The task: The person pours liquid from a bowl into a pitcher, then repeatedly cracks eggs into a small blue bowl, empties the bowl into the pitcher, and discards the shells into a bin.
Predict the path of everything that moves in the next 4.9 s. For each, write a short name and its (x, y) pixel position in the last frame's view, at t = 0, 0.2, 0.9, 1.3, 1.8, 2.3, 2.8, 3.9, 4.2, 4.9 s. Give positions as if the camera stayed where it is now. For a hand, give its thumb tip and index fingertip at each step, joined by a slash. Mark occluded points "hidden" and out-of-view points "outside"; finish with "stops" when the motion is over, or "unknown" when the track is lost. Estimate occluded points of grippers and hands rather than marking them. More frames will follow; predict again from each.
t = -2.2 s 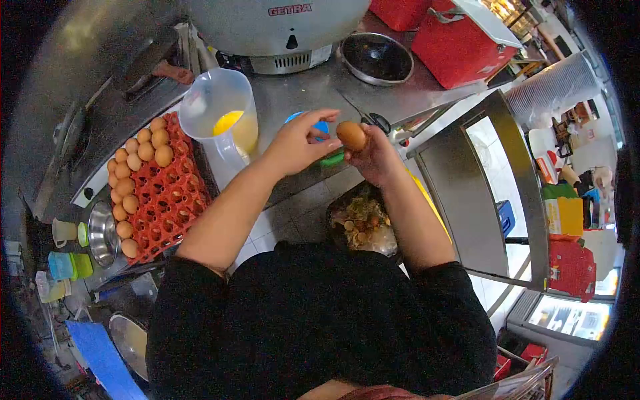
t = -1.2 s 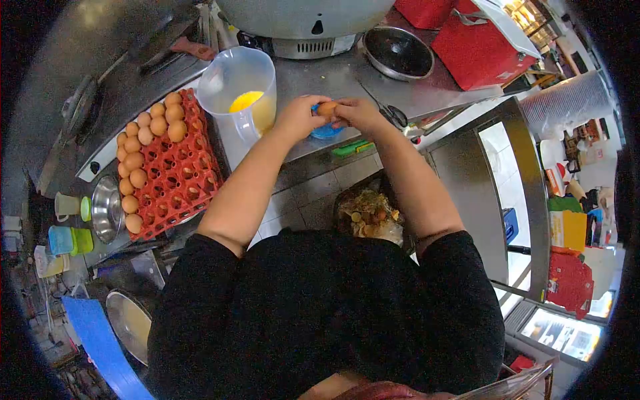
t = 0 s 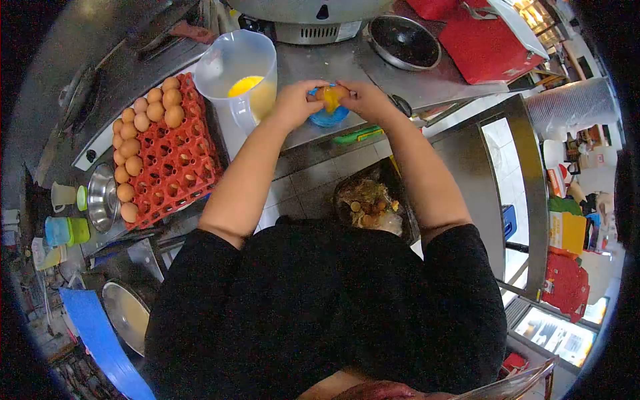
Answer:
small blue bowl: (328, 110) (328, 110) (328, 110) (328, 110) (328, 110) (327, 108) (307, 46) (270, 26) (340, 90) (323, 104)
brown egg: (331, 94) (334, 89) (336, 82) (393, 138) hidden hidden hidden hidden hidden hidden
brown egg: (129, 212) (129, 212) (129, 212) (129, 212) (129, 212) (129, 212) (128, 213) (120, 207) (117, 197) (313, 144)
left hand: (322, 106)/(325, 86) (321, 101)/(329, 82) (333, 87)/(331, 67) (394, 140)/(395, 114) (307, 183)/(313, 167) (173, 234)/(174, 212) (136, 215)/(118, 214) (120, 208)/(111, 209) (115, 199)/(109, 193) (311, 147)/(319, 140)
right hand: (343, 102)/(340, 84) (343, 98)/(337, 74) (352, 89)/(346, 81) (404, 143)/(393, 133) (385, 196)/(386, 193) (348, 110)/(354, 108) (345, 41)/(354, 43) (297, 31)/(304, 26) (358, 93)/(360, 92) (344, 148)/(341, 118)

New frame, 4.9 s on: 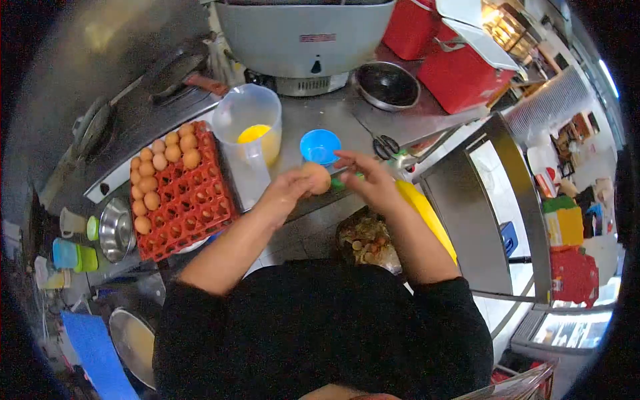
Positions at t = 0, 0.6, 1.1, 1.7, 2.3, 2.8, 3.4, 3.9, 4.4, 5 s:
brown egg: (315, 179) (371, 162) (372, 156) (377, 152) (383, 150) (371, 154) (333, 133) (327, 136) (318, 138) (318, 138)
left hand: (314, 180)/(320, 176) (324, 195)/(329, 203) (297, 207)/(299, 207) (303, 215)/(303, 208) (310, 211)/(311, 206) (303, 210)/(305, 205) (328, 142)/(323, 120) (324, 135)/(317, 130) (315, 140)/(313, 135) (320, 141)/(313, 132)
right hand: (340, 180)/(336, 156) (365, 168)/(377, 155) (367, 161)/(381, 149) (373, 156)/(382, 150) (392, 151)/(381, 148) (370, 155)/(380, 147) (338, 121)/(330, 128) (327, 130)/(322, 133) (321, 149)/(320, 135) (321, 146)/(321, 131)

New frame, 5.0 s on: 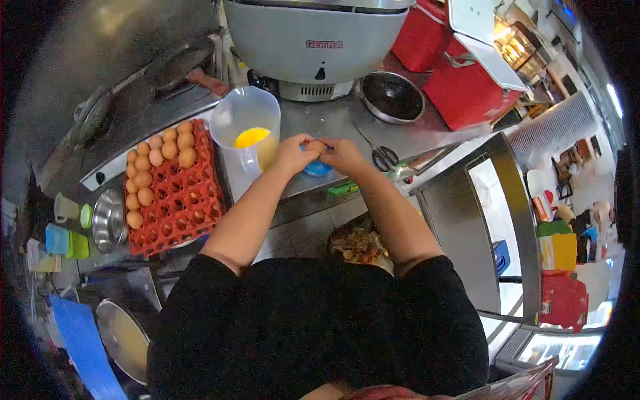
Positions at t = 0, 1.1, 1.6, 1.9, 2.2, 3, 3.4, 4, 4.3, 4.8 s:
small blue bowl: (318, 165) (318, 165) (318, 165) (318, 165) (318, 165) (318, 158) (317, 132) (239, 94) (203, 82) (274, 88)
brown egg: (316, 147) (326, 130) (336, 136) (367, 163) (389, 222) hidden hidden hidden hidden hidden
left hand: (317, 151)/(311, 141) (316, 139)/(323, 119) (329, 138)/(325, 125) (359, 167)/(360, 154) (383, 217)/(385, 197) (201, 259)/(203, 242) (133, 224)/(119, 222) (138, 223)/(124, 223) (136, 224)/(124, 225) (130, 216)/(117, 217)
right hand: (319, 156)/(320, 140) (334, 144)/(331, 118) (345, 146)/(342, 138) (376, 168)/(369, 160) (398, 225)/(390, 217) (332, 163)/(342, 160) (341, 129)/(348, 136) (266, 84)/(269, 68) (242, 74)/(222, 58) (299, 88)/(301, 81)

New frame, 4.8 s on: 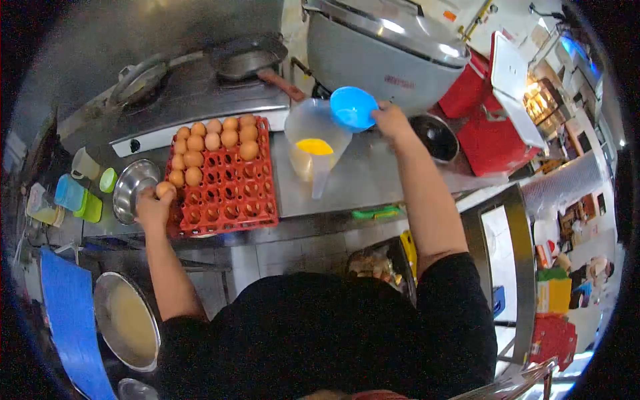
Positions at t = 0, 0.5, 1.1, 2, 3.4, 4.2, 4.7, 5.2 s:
small blue bowl: (354, 108) (368, 176) (378, 177) stops
brown egg: (165, 191) (232, 190) (402, 208) (404, 201) (374, 169) (370, 168) (376, 165) (384, 154)
left hand: (173, 191)/(155, 188) (241, 195)/(234, 171) (402, 194)/(411, 206) (334, 226)/(335, 232) (376, 178)/(377, 159) (373, 174)/(374, 161) (372, 173)/(379, 153) (380, 165)/(387, 141)
right hand: (374, 114)/(373, 108) (377, 181)/(383, 179) (400, 223)/(419, 193) (398, 204)/(412, 198) (382, 167)/(377, 164) (374, 174)/(377, 167) (381, 174)/(383, 159) (393, 165)/(395, 150)

